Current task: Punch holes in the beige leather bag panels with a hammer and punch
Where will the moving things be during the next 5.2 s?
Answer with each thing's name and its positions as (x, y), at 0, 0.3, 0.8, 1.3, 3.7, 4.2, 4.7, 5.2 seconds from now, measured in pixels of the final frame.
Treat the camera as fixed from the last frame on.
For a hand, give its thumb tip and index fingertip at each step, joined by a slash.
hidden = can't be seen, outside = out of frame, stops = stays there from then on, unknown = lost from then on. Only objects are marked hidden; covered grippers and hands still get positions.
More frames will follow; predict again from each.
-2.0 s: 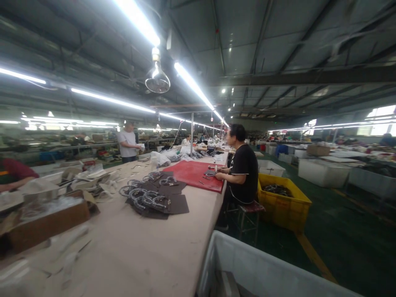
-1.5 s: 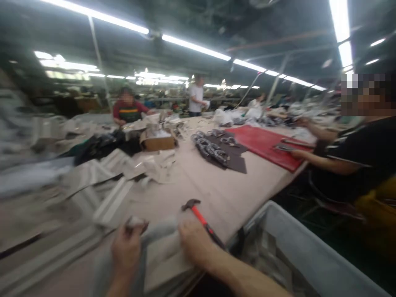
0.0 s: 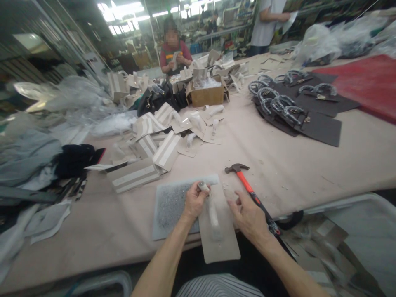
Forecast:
red-handled claw hammer: (249, 190) (250, 190) (245, 187) (280, 167) hidden hidden (219, 169) (219, 169)
metal hole punch: (202, 186) (204, 187) (207, 190) (208, 188) hidden hidden (188, 189) (188, 188)
left hand: (209, 189)/(207, 186) (209, 190)/(208, 187) (211, 196)/(211, 191) (210, 196)/(211, 193) unknown
right hand: (231, 201)/(235, 193) (251, 198)/(253, 196) (241, 185)/(243, 193) (263, 185)/(266, 192) unknown

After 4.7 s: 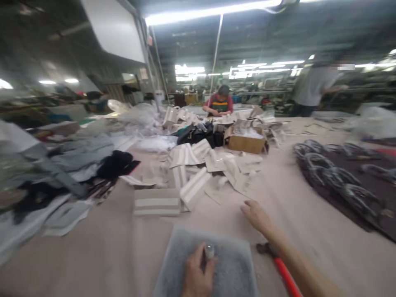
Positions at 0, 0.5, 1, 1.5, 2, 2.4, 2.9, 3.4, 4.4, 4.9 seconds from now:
red-handled claw hammer: (283, 274) (283, 274) (283, 274) (283, 274) (283, 274) (283, 274) (283, 274) outside outside outside
metal hole punch: (210, 251) (211, 251) (208, 251) (209, 252) (209, 254) (207, 250) (237, 254) (237, 255) (241, 263) (240, 266)
beige leather panel with handle: (157, 202) (157, 202) (159, 202) outside outside outside outside outside outside outside
right hand: (246, 206)/(248, 202) (202, 196)/(202, 190) (172, 203)/(171, 205) (255, 263)/(246, 257) (249, 281)/(255, 255) outside/(241, 276) outside outside outside outside

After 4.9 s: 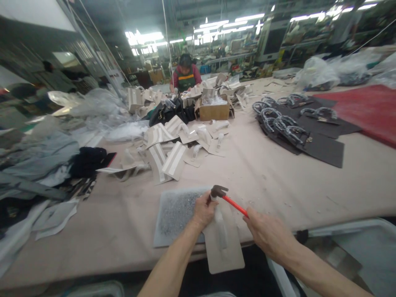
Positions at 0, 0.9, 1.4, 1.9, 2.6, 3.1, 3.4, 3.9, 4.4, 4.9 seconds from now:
red-handled claw hammer: (243, 211) (255, 201) (263, 203) (263, 203) (263, 203) (252, 202) (252, 202) (251, 188) (289, 166) (246, 202)
metal hole punch: (213, 198) (215, 200) (204, 190) (192, 179) (207, 191) (205, 191) (206, 191) (211, 192) stops
beige leather panel with handle: (223, 236) (230, 224) (219, 216) (207, 209) (217, 228) (220, 229) (220, 229) stops
right hand: (246, 212)/(249, 219) (255, 209)/(251, 213) unknown

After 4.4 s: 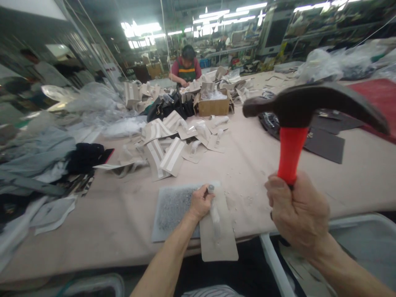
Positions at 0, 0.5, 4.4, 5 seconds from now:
red-handled claw hammer: (290, 161) (244, 198) hidden hidden
beige leather panel with handle: hidden hidden (205, 134) (201, 152)
beige leather panel with handle: hidden hidden (217, 123) (203, 133)
right hand: (267, 184)/(269, 189) (247, 203)/(249, 210) unknown

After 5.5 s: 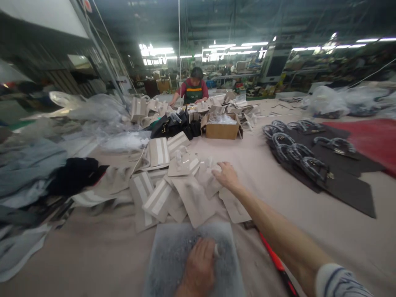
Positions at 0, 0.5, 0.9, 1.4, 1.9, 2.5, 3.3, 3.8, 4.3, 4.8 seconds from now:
red-handled claw hammer: (272, 256) (272, 256) (272, 256) (272, 256) (271, 253) (271, 266) (311, 234) (260, 257) (277, 278) (277, 278)
metal hole punch: (215, 250) (211, 247) (185, 241) (210, 240) (211, 239) (212, 241) (217, 243) (217, 246) (212, 240) (197, 232)
beige leather panel with handle: (236, 206) (239, 205) (221, 274) (219, 280) (221, 283) (220, 281) (221, 283) (222, 285) (217, 275) (222, 285)
left hand: (211, 254)/(217, 244) (209, 253)/(211, 243) (193, 243)/(192, 236) (218, 244)/(216, 237) (217, 246)/(217, 240) (218, 248)/(216, 238) (221, 253)/(221, 249) (221, 254)/(221, 248) (220, 249)/(217, 239) (206, 236)/(201, 226)
right hand: (214, 172)/(217, 165) (232, 201)/(231, 190) (223, 289)/(224, 258) (230, 295)/(227, 267) (276, 273)/(279, 263) (269, 276)/(271, 275) (297, 276)/(292, 278) (264, 266)/(265, 276) outside (228, 284)/(228, 264)

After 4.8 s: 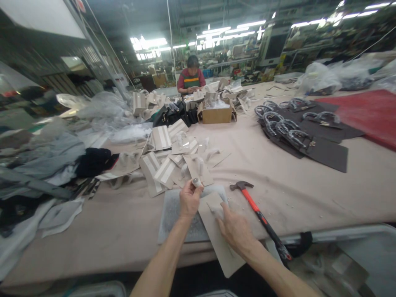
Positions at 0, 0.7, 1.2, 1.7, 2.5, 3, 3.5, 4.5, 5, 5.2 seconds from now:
red-handled claw hammer: (257, 212) (257, 212) (250, 201) (249, 197) (245, 189) (252, 202) (257, 208) stops
metal hole punch: (196, 183) (207, 189) (207, 191) (210, 193) (212, 195) (213, 194) (198, 187) (192, 196) (191, 198) (194, 195)
beige leather panel with handle: (222, 233) (220, 225) (221, 227) (221, 228) (220, 229) (221, 229) (219, 229) (232, 177) hidden hidden
left hand: (203, 184)/(199, 181) (214, 192)/(212, 189) (213, 193)/(211, 190) (214, 196)/(214, 192) (215, 199)/(216, 196) (216, 199)/(216, 197) (204, 188)/(202, 188) (197, 198)/(196, 194) stops
right hand: (221, 215)/(221, 205) (209, 214)/(216, 209) (244, 205)/(248, 201) unknown

